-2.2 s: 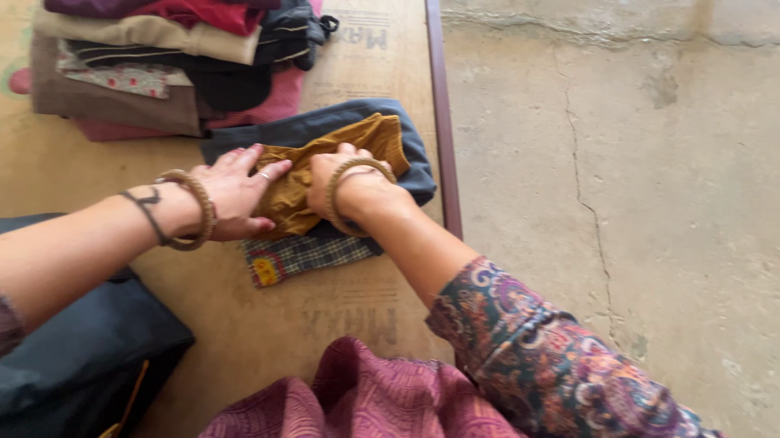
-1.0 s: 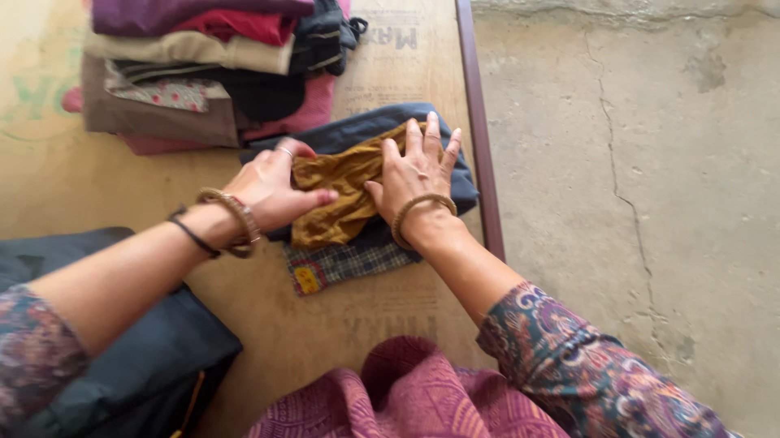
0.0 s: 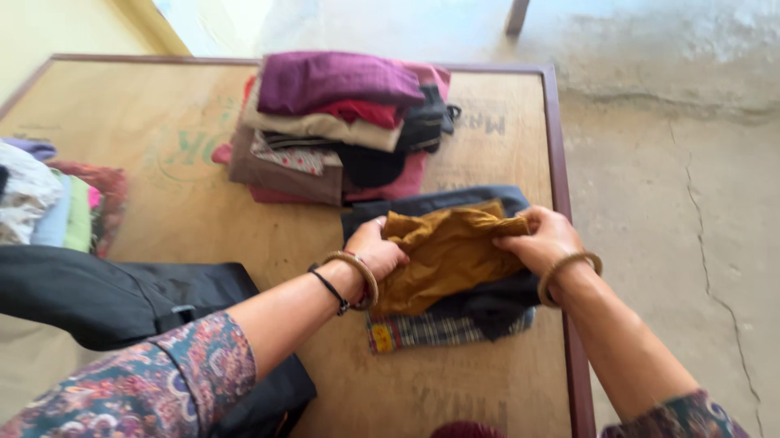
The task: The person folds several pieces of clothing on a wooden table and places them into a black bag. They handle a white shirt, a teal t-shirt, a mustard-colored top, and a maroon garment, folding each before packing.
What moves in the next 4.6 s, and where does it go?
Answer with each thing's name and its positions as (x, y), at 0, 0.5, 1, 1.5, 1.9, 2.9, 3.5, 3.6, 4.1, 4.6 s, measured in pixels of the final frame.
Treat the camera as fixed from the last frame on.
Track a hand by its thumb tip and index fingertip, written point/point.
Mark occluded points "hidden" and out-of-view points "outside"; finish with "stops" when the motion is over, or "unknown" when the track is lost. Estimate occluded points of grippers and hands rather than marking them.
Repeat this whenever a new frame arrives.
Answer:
mustard-colored top: (445, 253) (436, 265) (390, 246) (370, 133) (257, 145) (269, 157) (210, 155) (224, 148) (214, 127) (191, 172)
left hand: (408, 259)/(411, 228) (387, 254)/(382, 224) (385, 232)/(396, 164) (276, 77)/(294, 68) (210, 161)/(200, 51) (256, 218)/(290, 177) (207, 134)/(230, 134) (199, 132)/(229, 118) (112, 114)/(157, 101) (163, 143)/(156, 115)
right hand: (493, 238)/(511, 225) (482, 256)/(499, 248) (406, 224)/(389, 179) (315, 114)/(294, 30) (182, 104)/(221, 59) (219, 88)/(251, 53) (225, 242)/(182, 210) (186, 203)/(185, 168) (275, 69)/(285, 75) (189, 117)/outside

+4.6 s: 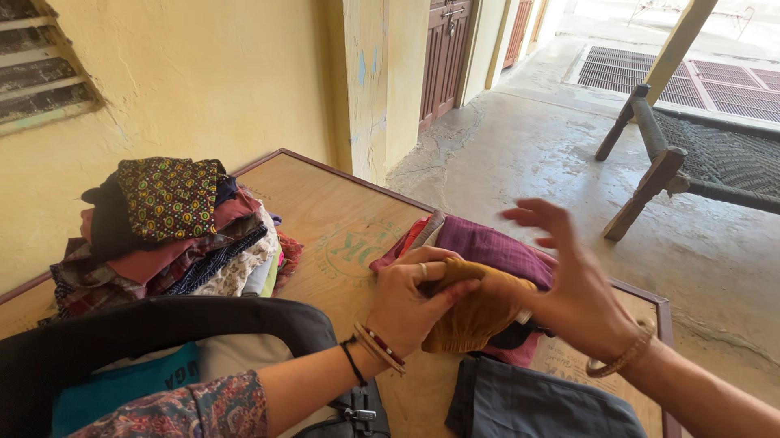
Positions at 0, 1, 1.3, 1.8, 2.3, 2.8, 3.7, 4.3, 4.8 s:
mustard-colored top: (478, 309) (232, 351) outside outside hidden hidden hidden hidden hidden
left hand: (472, 287)/(467, 266) (159, 354)/(186, 309) outside outside outside outside outside outside outside
right hand: (494, 278)/(524, 209) (240, 320)/(220, 298) (45, 427)/(35, 423) outside outside outside outside outside outside

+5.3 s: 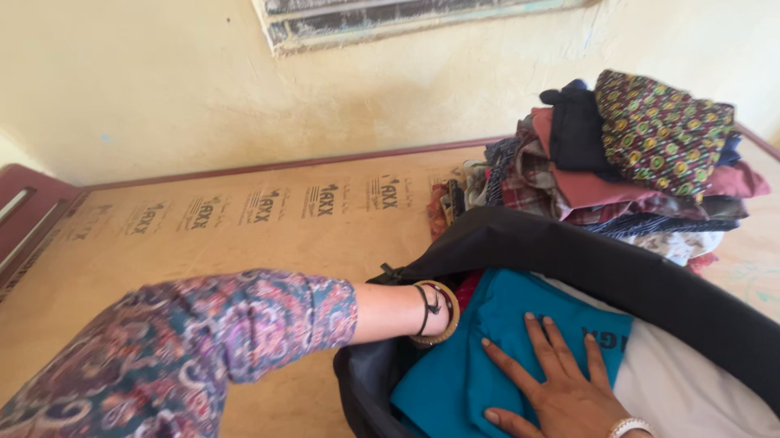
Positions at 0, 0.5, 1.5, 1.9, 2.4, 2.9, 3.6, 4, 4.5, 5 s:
left hand: (439, 339)/(435, 332) (453, 339)/(449, 332) outside outside outside outside outside outside unknown
right hand: (495, 416)/(494, 349) (530, 430)/(512, 366) outside outside unknown

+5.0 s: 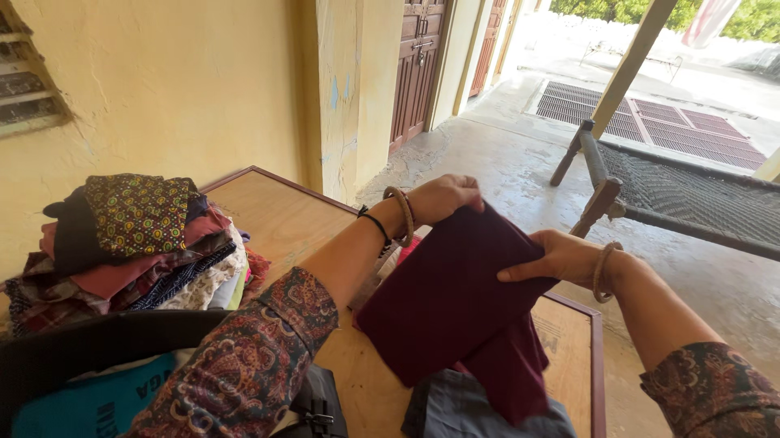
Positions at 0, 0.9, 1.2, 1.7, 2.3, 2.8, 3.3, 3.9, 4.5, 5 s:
maroon garment: (461, 298) (474, 287) (479, 306) (513, 334) (505, 419) (523, 402) (502, 423) (505, 436) (501, 387) (454, 322)
left hand: (483, 199)/(484, 209) (488, 235)/(490, 222) (489, 228)/(465, 214) (461, 315)/(466, 305) (440, 371)/(423, 368) (456, 338)/(451, 350) (459, 364)/(444, 362) (483, 345)/(479, 326) (506, 348)/(509, 309) (461, 307)/(460, 272)
right hand: (498, 278)/(505, 270) (482, 233)/(490, 198) (491, 249)/(501, 243) (521, 263)/(533, 259) (531, 365)/(522, 361) (449, 421)/(464, 389) (527, 362)/(530, 352) (531, 389)/(557, 389) (519, 353)/(509, 322) (493, 306)/(481, 293)

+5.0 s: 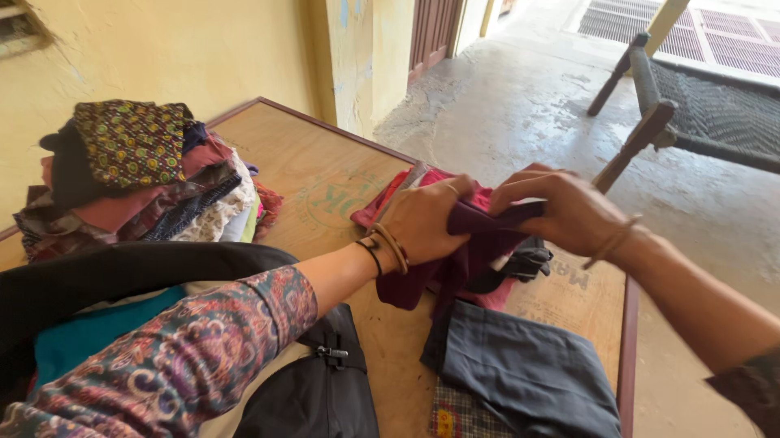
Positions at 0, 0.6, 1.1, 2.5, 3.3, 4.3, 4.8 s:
maroon garment: (461, 253) (500, 345) (491, 351) (504, 350) (522, 333) (514, 336) (491, 341)
left hand: (468, 237)/(467, 200) (454, 339)/(456, 330) (425, 367)/(423, 359) (478, 318)/(493, 289) (478, 297)/(480, 280) (498, 321)/(507, 328) (448, 277)/(434, 293)
right hand: (504, 235)/(491, 221) (559, 367)/(556, 365) (514, 371)/(521, 368) (539, 329)/(554, 280) (566, 257)/(573, 259) (524, 262)/(526, 260) (500, 341)/(501, 312)

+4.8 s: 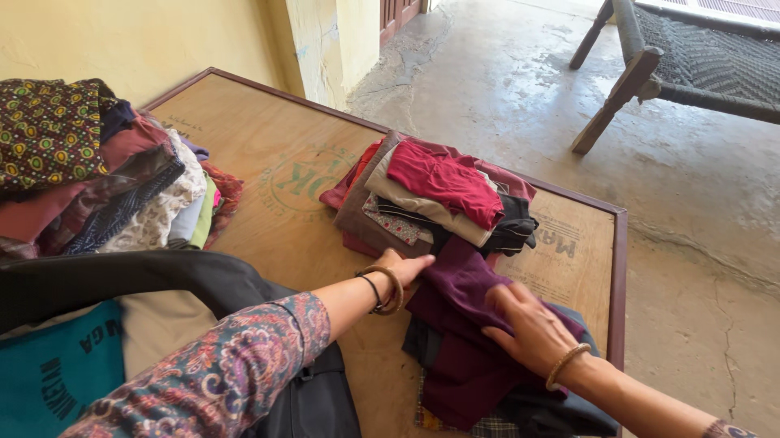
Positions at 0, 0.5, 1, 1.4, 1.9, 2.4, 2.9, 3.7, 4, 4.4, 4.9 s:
maroon garment: (478, 328) (487, 334) (487, 335) (486, 343) (513, 316) (522, 308) (525, 304) (517, 299) (495, 297) (489, 307) (493, 313)
left hand: (431, 259)/(416, 277) (428, 309)/(426, 306) (418, 304)/(418, 316) (413, 373)/(447, 363) (491, 363)/(495, 352) (472, 255)/(465, 266) (490, 334)/(502, 318) (490, 333)/(519, 316) (432, 275)/(442, 278) (457, 278)/(447, 268) (437, 303)/(427, 304)
right hand: (487, 332)/(488, 300) (550, 378)/(524, 352) (477, 348)/(465, 314) (504, 311)/(506, 299) (547, 288)/(538, 285) (568, 281)/(560, 279) (569, 271)/(563, 270) (550, 262)/(549, 250) (480, 346)/(473, 333) (518, 361)/(517, 321) (541, 355)/(544, 348)

